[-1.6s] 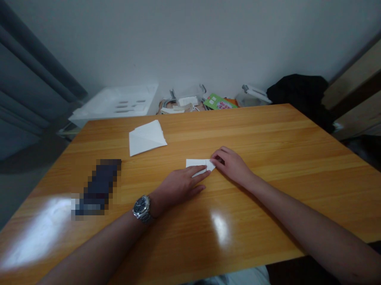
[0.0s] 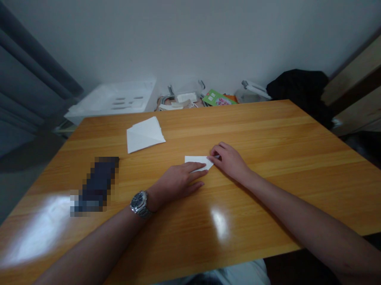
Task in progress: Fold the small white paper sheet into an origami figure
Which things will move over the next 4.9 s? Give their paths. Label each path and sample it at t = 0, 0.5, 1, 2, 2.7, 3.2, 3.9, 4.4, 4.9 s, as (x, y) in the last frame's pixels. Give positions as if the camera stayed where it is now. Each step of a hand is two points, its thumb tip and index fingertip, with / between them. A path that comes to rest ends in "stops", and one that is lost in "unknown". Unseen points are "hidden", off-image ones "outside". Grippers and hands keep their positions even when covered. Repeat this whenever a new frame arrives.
right hand: (209, 157)/(212, 157) (211, 156)/(213, 158) (213, 168)/(206, 163) (214, 174)/(204, 165) (215, 174)/(205, 165) (218, 173)/(209, 165) (221, 169)/(214, 159) (217, 176)/(209, 165) (217, 173)/(210, 165)

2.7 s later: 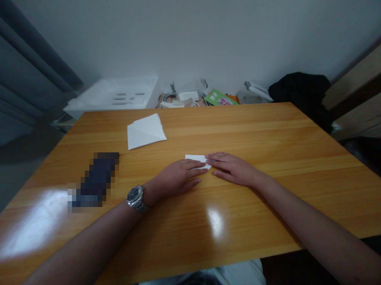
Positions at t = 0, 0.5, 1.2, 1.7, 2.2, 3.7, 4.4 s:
right hand: (215, 174)/(205, 164) (218, 172)/(210, 164) (222, 168)/(215, 159) (218, 175)/(210, 164) (217, 172)/(210, 164) (223, 165)/(215, 158) (227, 161)/(219, 156)

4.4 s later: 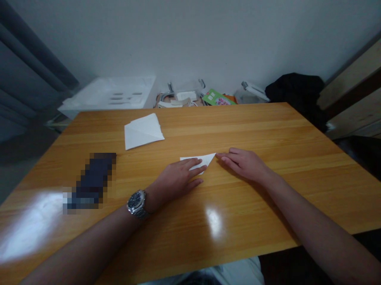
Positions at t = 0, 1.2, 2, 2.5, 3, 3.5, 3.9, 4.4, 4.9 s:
right hand: (224, 160)/(217, 155) (221, 164)/(213, 158) (217, 173)/(207, 163) (214, 176)/(206, 161) (210, 174)/(201, 158) (209, 174)/(201, 158) (209, 174)/(202, 158) (209, 174)/(202, 158) (210, 177)/(202, 158)

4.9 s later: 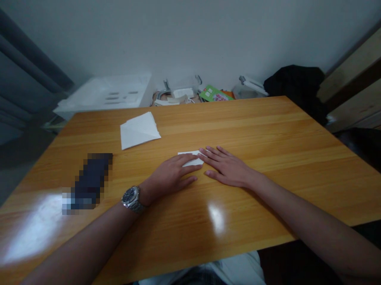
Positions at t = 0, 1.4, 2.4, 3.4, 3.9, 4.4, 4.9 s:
small folded white paper: (193, 158) (194, 158) (201, 152) (200, 158) stops
left hand: (195, 179)/(202, 167) (196, 180)/(202, 167) (193, 169)/(195, 158) (190, 168)/(193, 154) (189, 169)/(195, 154) (191, 169)/(195, 160) (189, 163)/(193, 159)
right hand: (207, 174)/(198, 155) (223, 151)/(214, 143) (214, 178)/(203, 166) (216, 169)/(206, 160) (215, 167)/(208, 163) (215, 165)/(209, 164) (217, 159)/(212, 155)

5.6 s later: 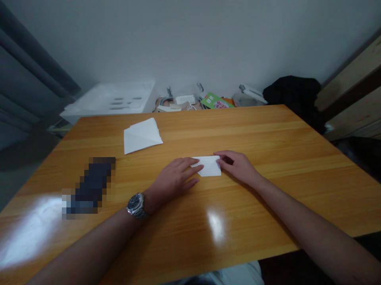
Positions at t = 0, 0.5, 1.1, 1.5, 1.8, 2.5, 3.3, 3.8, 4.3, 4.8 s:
left hand: (197, 179)/(202, 168) (196, 180)/(201, 169) (196, 180)/(201, 171) (198, 184)/(205, 173) (198, 184)/(204, 174) (200, 189)/(205, 177) (200, 187)/(206, 175) (199, 186)/(206, 176) (198, 184)/(204, 176) (199, 187)/(208, 176)
right hand: (218, 160)/(214, 155) (216, 176)/(210, 163) (218, 173)/(213, 172) (216, 165)/(215, 167) (220, 170)/(215, 165) (212, 162)/(211, 162) (208, 161)/(212, 161) stops

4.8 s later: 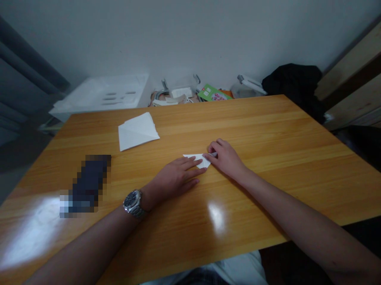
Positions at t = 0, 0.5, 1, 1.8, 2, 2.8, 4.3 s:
right hand: (205, 155)/(210, 154) (206, 155)/(211, 155) (211, 150)/(210, 150) (214, 174)/(205, 163) (214, 171)/(206, 158) (217, 164)/(211, 152) (222, 156)/(216, 147)

